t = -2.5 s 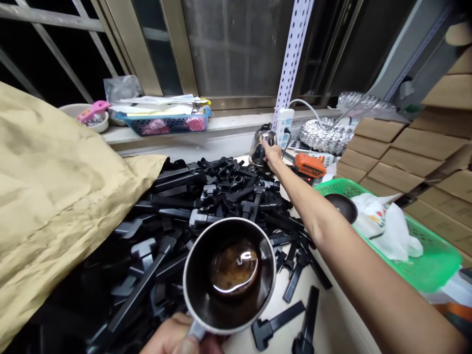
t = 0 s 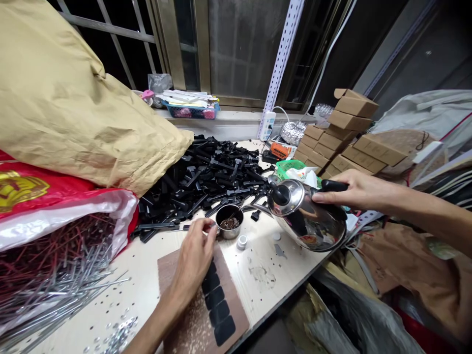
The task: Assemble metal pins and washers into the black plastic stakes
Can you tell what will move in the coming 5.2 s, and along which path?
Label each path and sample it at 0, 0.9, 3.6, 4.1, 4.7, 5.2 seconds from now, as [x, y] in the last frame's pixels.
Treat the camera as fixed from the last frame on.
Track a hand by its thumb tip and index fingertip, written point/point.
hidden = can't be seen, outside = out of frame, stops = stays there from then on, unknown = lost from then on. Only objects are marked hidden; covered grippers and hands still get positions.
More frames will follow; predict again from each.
steel kettle with black handle: [308, 215] [315, 210] [251, 136] [253, 139] stops
small white pill bottle: [242, 242] [242, 242] [242, 242] [242, 242] [243, 242] [238, 275]
left hand: [217, 227]/[215, 226] [247, 251]/[242, 236] unknown
right hand: [315, 201]/[331, 207] [320, 196]/[334, 202] [256, 135]/[254, 142] [255, 139]/[255, 138] [243, 251]/[242, 241] [248, 267]/[234, 268]

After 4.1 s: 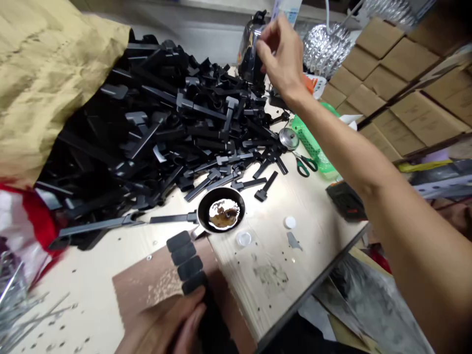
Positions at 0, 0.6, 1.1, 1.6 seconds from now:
small white pill bottle: [244, 239] [243, 242] [239, 353] outside
right hand: [265, 46]/[265, 44] [243, 257]/[242, 242] [259, 346]/[232, 346] outside

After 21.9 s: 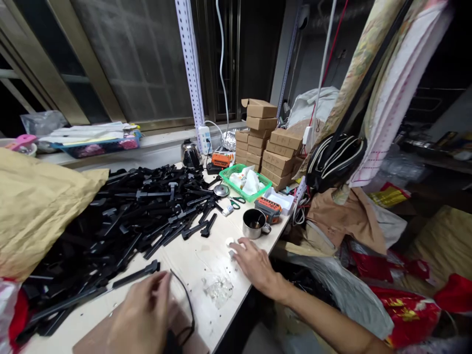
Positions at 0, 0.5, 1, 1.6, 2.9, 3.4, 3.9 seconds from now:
small white pill bottle: [228, 210] [227, 203] [217, 198] [206, 211] hidden hidden [179, 297]
white bottle cap: [230, 241] [231, 244] [232, 247] [229, 208] hidden hidden [197, 280]
left hand: [168, 279]/[163, 277] [227, 206]/[225, 202] [219, 199]/[217, 195] [201, 210]/[206, 209] unknown

